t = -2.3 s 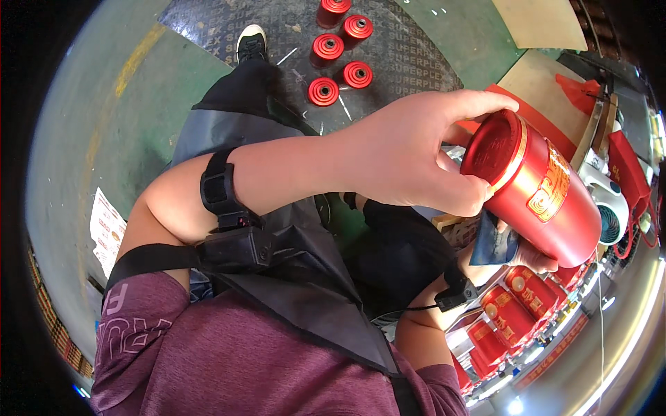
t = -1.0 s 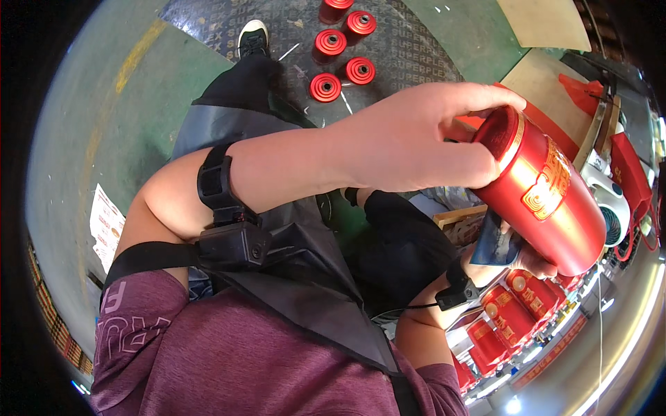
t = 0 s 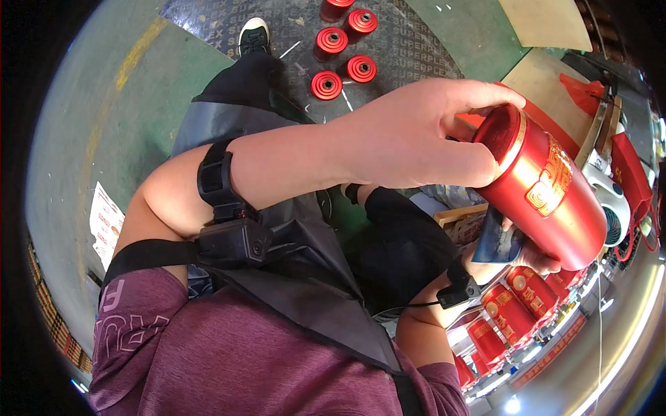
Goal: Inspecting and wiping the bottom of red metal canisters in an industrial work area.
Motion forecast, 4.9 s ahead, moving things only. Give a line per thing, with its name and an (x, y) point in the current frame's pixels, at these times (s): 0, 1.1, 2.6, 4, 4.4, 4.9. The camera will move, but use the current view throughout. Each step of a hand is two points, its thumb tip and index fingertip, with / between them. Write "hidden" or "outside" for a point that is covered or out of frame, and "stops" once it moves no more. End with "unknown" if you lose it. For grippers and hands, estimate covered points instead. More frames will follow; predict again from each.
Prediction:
red canister with gold decals: (542, 187) (539, 185) (533, 181) stops
left hand: (496, 172)/(518, 121) (493, 181)/(516, 121) (484, 176)/(501, 124) (487, 201)/(529, 132) (470, 199)/(499, 128) (474, 197)/(534, 135)
right hand: (549, 273)/(556, 199) (550, 267)/(562, 196) (561, 247)/(555, 184) (578, 245)/(565, 169) (569, 270)/(570, 172) (575, 238)/(561, 181)

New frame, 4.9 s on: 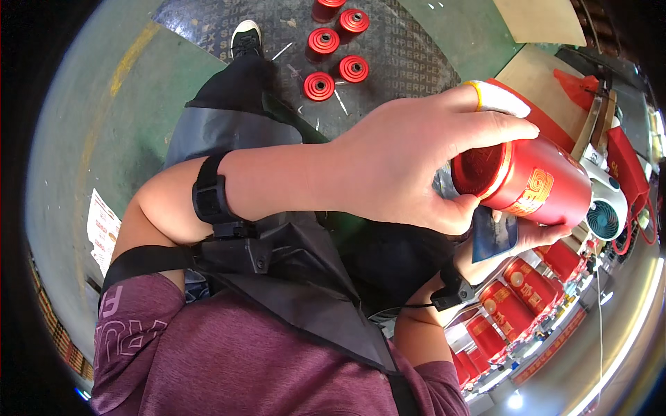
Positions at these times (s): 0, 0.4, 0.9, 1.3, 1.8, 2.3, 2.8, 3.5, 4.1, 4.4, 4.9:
red canister with gold decals: (524, 180) (525, 182) (528, 183) (534, 194) (526, 171) (528, 171) stops
left hand: (466, 195)/(525, 132) (470, 190)/(517, 139) (479, 185)/(500, 121) (474, 188)/(500, 126) (480, 197)/(515, 107) (483, 175)/(508, 109) (488, 168)/(518, 110) (488, 158)/(514, 116) (487, 156)/(511, 116) stops
right hand: (570, 233)/(555, 176) (566, 243)/(561, 175) (561, 261)/(565, 168) (559, 267)/(563, 171) (568, 257)/(552, 172) (562, 262)/(556, 172) (556, 267)/(552, 178) (555, 263)/(551, 182) (555, 266)/(550, 180) (557, 259)/(549, 181) (554, 252)/(548, 181)

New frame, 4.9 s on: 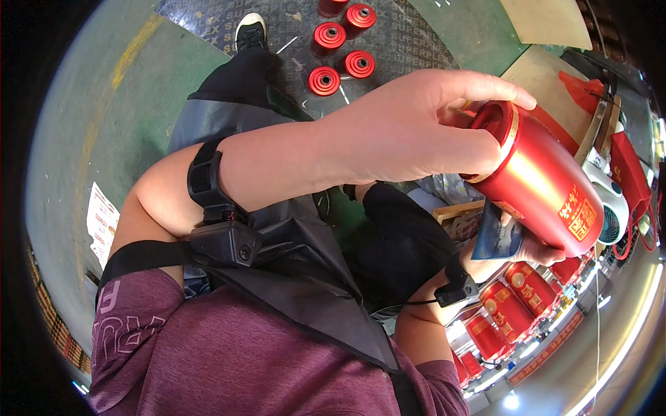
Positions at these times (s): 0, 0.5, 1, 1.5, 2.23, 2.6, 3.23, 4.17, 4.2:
red canister with gold decals: (538, 178) (537, 179) (537, 178) (529, 170) (535, 179) (527, 169) (535, 184) (533, 193) (533, 193)
left hand: (499, 158)/(520, 119) (496, 164)/(522, 120) (489, 186)/(532, 120) (485, 195)/(525, 104) (482, 195)/(544, 126) (485, 192)/(517, 109) (497, 162)/(517, 114) (478, 209)/(531, 135) (479, 210)/(531, 138)
right hand: (558, 256)/(553, 184) (560, 259)/(554, 185) (559, 273)/(558, 184) (569, 254)/(560, 180) (571, 258)/(562, 178) (572, 246)/(558, 185) (559, 271)/(568, 195) (568, 287)/(582, 193) (567, 289)/(583, 195)

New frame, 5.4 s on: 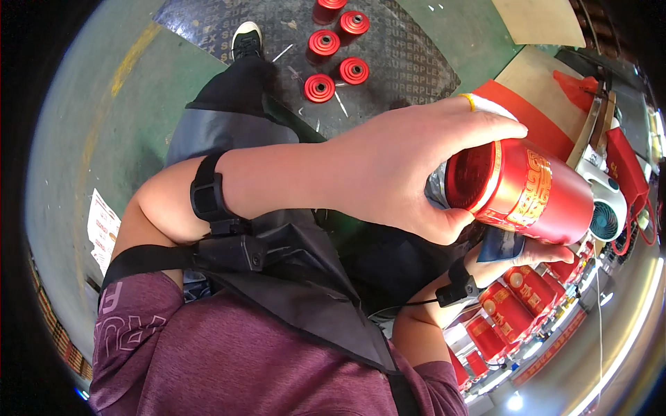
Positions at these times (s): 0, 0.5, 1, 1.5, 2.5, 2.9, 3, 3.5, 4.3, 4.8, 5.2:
red canister with gold decals: (520, 190) (526, 193) (525, 189) (525, 183) (515, 168) (514, 169) (521, 173) (520, 192) (518, 177) (521, 181) (521, 187)
left hand: (461, 215)/(514, 130) (468, 217)/(496, 134) (468, 203)/(497, 132) (472, 184)/(492, 121) (480, 144)/(481, 127) (480, 154)/(484, 127) (482, 176)/(494, 124) (454, 200)/(528, 146) (472, 182)/(498, 108) (477, 168)/(508, 114) (474, 184)/(517, 119)
right hand: (569, 261)/(559, 198) (571, 263)/(567, 191) (572, 257)/(567, 197) (571, 247)/(569, 197) (577, 230)/(566, 190) (574, 243)/(567, 197) (574, 252)/(567, 200) (571, 250)/(566, 208) (570, 246)/(564, 204) (568, 252)/(565, 202) (553, 275)/(572, 202)

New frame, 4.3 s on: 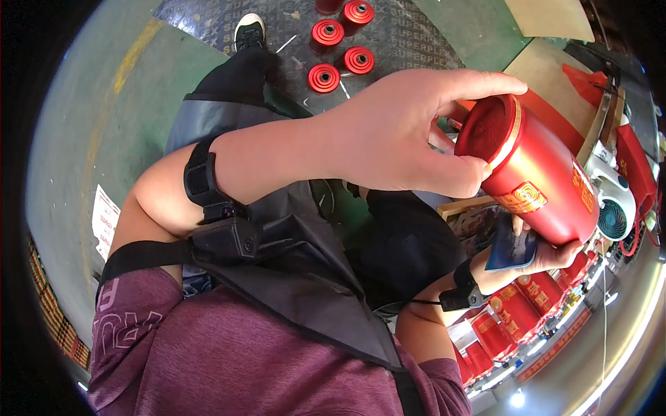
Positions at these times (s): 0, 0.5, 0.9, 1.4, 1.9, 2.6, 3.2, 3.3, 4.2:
left hand: (483, 174)/(510, 96) (488, 158)/(520, 102) (485, 176)/(530, 107) (469, 181)/(534, 105) (482, 189)/(530, 101) (484, 188)/(541, 100) (473, 181)/(527, 95) (473, 178)/(523, 92) (491, 153)/(520, 93)
right hand: (581, 245)/(576, 200) (580, 252)/(577, 199) (564, 275)/(585, 199) (568, 251)/(571, 198) (571, 272)/(574, 204) (567, 279)/(579, 197) (557, 280)/(571, 209) (554, 283)/(571, 208) (545, 309)/(572, 212)

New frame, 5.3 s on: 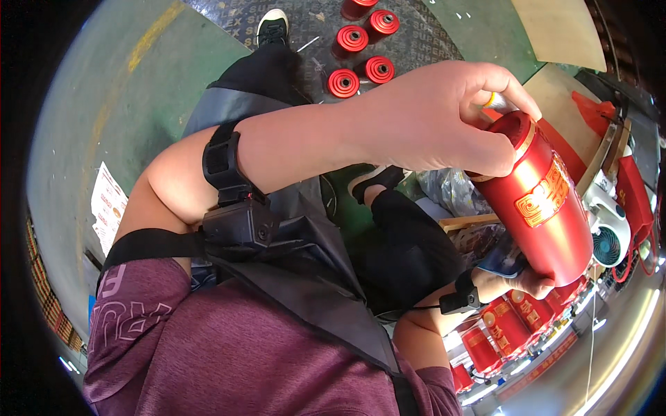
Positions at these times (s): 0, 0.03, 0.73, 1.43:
left hand: (511, 167)/(528, 126) (511, 167)/(527, 126) (509, 164)/(530, 124) (491, 192)/(549, 142)
right hand: (554, 292)/(565, 224) (552, 296)/(566, 223) (556, 290)/(563, 225) (544, 329)/(589, 218)

